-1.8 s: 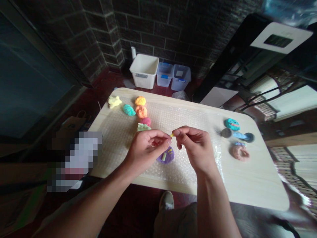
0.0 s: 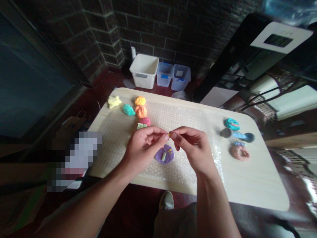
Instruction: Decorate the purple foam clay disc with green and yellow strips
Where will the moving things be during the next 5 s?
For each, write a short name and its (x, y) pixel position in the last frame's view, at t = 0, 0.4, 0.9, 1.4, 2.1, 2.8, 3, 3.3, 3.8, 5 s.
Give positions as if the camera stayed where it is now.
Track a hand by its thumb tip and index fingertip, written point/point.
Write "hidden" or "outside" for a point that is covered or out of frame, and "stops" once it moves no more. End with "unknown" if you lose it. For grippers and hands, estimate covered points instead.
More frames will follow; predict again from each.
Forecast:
small yellow clay strip: (170, 135) (171, 137) (171, 139) (171, 138) (175, 139) (171, 138) stops
left hand: (174, 137)/(170, 137) (174, 139)/(171, 139) (171, 138)/(171, 142) (170, 137)/(170, 141) (170, 138)/(171, 142) (169, 136)/(169, 142) (169, 136)/(170, 141) (169, 135)/(168, 140) (167, 134)/(166, 143) (168, 136)/(168, 144)
right hand: (171, 135)/(170, 135) (169, 142)/(169, 135) (169, 144)/(168, 138) (168, 144)/(169, 136) (168, 144)/(167, 137) (169, 145)/(168, 138) (169, 145)/(169, 136) (170, 143)/(170, 138) (170, 142)/(170, 139) (168, 145)/(168, 139)

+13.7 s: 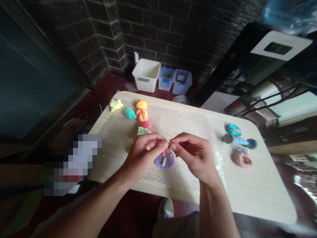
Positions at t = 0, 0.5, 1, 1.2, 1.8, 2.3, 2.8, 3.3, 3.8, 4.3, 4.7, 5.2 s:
small yellow clay strip: (170, 143) (170, 144) (170, 143) (169, 144) (171, 145) (173, 146) (172, 147) (175, 147) (180, 149) (186, 148) (177, 148) (173, 144)
left hand: (169, 142)/(168, 150) (169, 142)/(168, 150) (169, 141)/(168, 147) (168, 141)/(167, 148) (169, 143)/(169, 151) (165, 140)/(166, 152) (171, 144)/(169, 151) (164, 140)/(165, 152) (164, 140)/(167, 151) (180, 165)/(180, 173) (172, 146)/(171, 157) (174, 144)/(171, 150)
right hand: (170, 148)/(170, 143) (169, 150)/(167, 143) (170, 150)/(171, 141) (171, 148)/(170, 142) (170, 150)/(169, 145) (170, 151)/(170, 146) (169, 153)/(170, 145) (170, 152)/(171, 148) (173, 152)/(175, 150) (179, 149)/(182, 149) (173, 154)/(172, 148) (178, 144)/(176, 144)

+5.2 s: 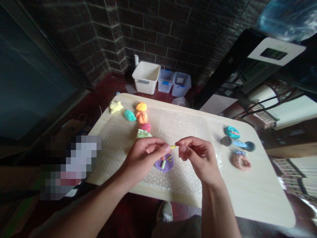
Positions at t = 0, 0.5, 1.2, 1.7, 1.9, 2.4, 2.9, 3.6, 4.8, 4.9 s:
small yellow clay strip: (173, 147) (173, 146) (165, 157) (165, 157) (165, 156) (165, 156) (165, 155) (165, 156) hidden hidden
left hand: (173, 147)/(170, 152) (173, 150)/(171, 156) (157, 151)/(162, 152) (156, 154)/(161, 158) (156, 156)/(160, 159) stops
right hand: (178, 146)/(176, 146) (174, 145)/(175, 152) (166, 155)/(165, 158) (166, 155)/(166, 158) (167, 154)/(167, 158) (167, 154)/(167, 158) (166, 154)/(167, 157) (165, 154)/(168, 154) (164, 156)/(167, 153) (164, 156)/(167, 154)

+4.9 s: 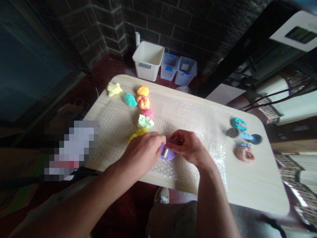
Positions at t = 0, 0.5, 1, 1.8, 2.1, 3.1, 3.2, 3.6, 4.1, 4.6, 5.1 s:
bright yellow clay lump: (137, 134) (137, 134) (137, 134) (137, 134) (141, 138) (147, 133) (149, 133) (154, 133) (151, 133) (149, 136) (147, 135)
left hand: (159, 146)/(163, 149) (159, 146)/(163, 149) (159, 146)/(163, 149) (144, 134)/(147, 132) (139, 144)/(137, 134) (161, 132)/(162, 132) (161, 133)/(165, 129) (159, 134)/(168, 123) (160, 129)/(165, 131) (160, 133)/(160, 140) (159, 132)/(160, 137)
right hand: (166, 145)/(170, 142) (169, 141)/(169, 142) (168, 141)/(169, 142) (175, 130)/(177, 140) (189, 123)/(187, 132) (161, 138)/(158, 133) (162, 138)/(160, 133) (163, 135)/(160, 137) (166, 139)/(161, 128) (162, 143)/(163, 144) (162, 139)/(159, 140)

